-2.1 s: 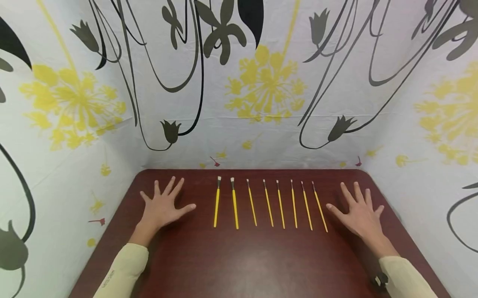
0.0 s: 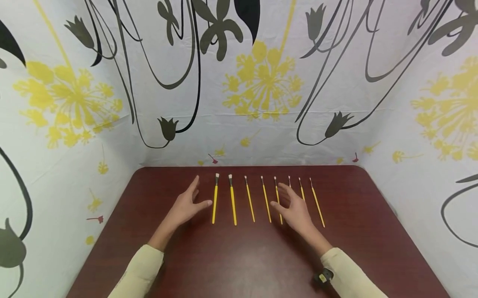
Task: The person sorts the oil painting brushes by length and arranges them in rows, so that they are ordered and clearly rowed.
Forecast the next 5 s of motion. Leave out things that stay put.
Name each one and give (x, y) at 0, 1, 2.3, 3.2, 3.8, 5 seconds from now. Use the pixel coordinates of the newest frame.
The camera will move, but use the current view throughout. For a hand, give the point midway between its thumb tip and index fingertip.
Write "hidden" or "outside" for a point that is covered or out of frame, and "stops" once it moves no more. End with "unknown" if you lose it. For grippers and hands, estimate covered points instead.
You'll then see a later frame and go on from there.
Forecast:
wide flat yellow paintbrush: (215, 199) (215, 199) (219, 198) (215, 196) (215, 194) (222, 185)
wide flat yellow paintbrush: (232, 199) (232, 199) (232, 198) (232, 197) (233, 196) (232, 186)
left hand: (209, 188) (212, 191) (221, 191) (222, 193) (221, 191) (227, 180)
right hand: (279, 193) (246, 195) (236, 198) (236, 198) (238, 197) (237, 186)

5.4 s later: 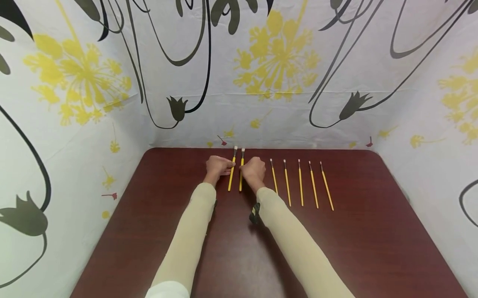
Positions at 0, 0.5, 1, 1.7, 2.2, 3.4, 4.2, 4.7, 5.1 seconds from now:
thin yellow paintbrush: (255, 165) (255, 165) (255, 165) (255, 165) (255, 165) (255, 165) (255, 165) (260, 180) (260, 179)
left hand: (237, 163) (238, 163) (237, 163) (238, 164) (238, 164) (240, 160) (265, 179) stops
right hand: (246, 169) (246, 169) (246, 170) (245, 169) (253, 166) (287, 172) (282, 177) stops

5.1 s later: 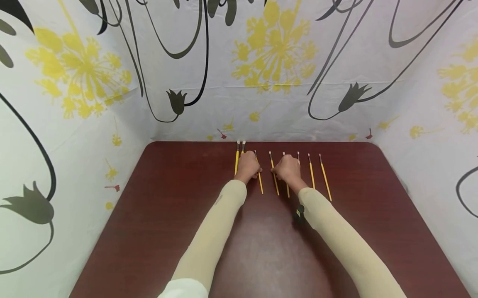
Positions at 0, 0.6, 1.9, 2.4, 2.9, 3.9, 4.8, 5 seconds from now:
thin yellow paintbrush: (259, 172) (259, 172) (247, 185) (236, 204) (228, 211) stops
thin yellow paintbrush: (274, 173) (274, 173) (257, 189) (247, 204) (241, 214) stops
left hand: (265, 169) (264, 169) (252, 181) (239, 201) (233, 209) stops
right hand: (278, 172) (278, 172) (261, 185) (250, 201) (245, 210) stops

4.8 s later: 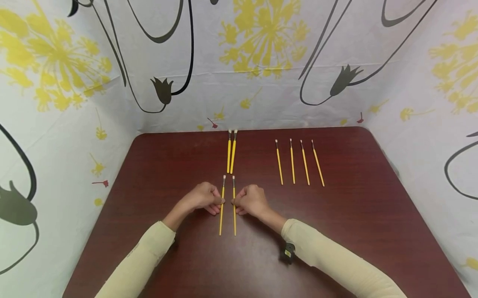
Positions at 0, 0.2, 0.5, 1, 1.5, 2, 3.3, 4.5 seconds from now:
thin yellow paintbrush: (223, 204) (222, 204) (221, 204) (229, 212) stops
left hand: (227, 203) (227, 202) (225, 200) (227, 174) (248, 155) (267, 152) (283, 152) (283, 149)
right hand: (237, 202) (237, 202) (237, 202) (253, 187) (286, 162) (299, 152) (296, 157) (294, 152)

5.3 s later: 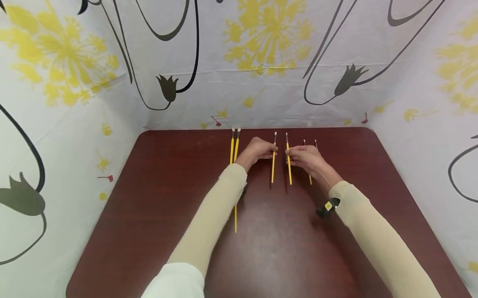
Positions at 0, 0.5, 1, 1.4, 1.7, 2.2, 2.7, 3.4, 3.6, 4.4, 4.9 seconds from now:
thin yellow paintbrush: (274, 157) (266, 172) (256, 188) (250, 198) (249, 203) (248, 202) (249, 201) (248, 200) (247, 200) (243, 201) (243, 201)
thin yellow paintbrush: (288, 158) (281, 171) (274, 187) (268, 196) (261, 201) (257, 202) (261, 200) (261, 199) (260, 200) (256, 202) (255, 203)
left hand: (281, 148) (271, 161) (260, 176) (254, 185) (254, 190) stops
right hand: (290, 152) (280, 164) (272, 180) (268, 187) (263, 192) (261, 194) (263, 195) stops

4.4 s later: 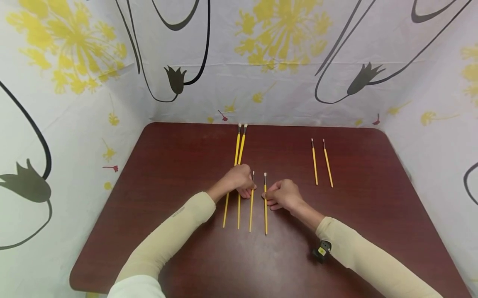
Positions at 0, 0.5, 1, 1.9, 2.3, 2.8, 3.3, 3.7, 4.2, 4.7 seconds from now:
thin yellow paintbrush: (252, 201) (252, 203) (253, 203) (258, 211) stops
thin yellow paintbrush: (266, 204) (266, 206) (267, 206) (274, 209) stops
left hand: (258, 189) (258, 189) (258, 190) (256, 187) (263, 177) (282, 154) (301, 149) (311, 151) (316, 152) (319, 153)
right hand: (269, 195) (270, 197) (270, 197) (273, 198) (289, 188) (320, 168) (335, 151) (336, 154) stops

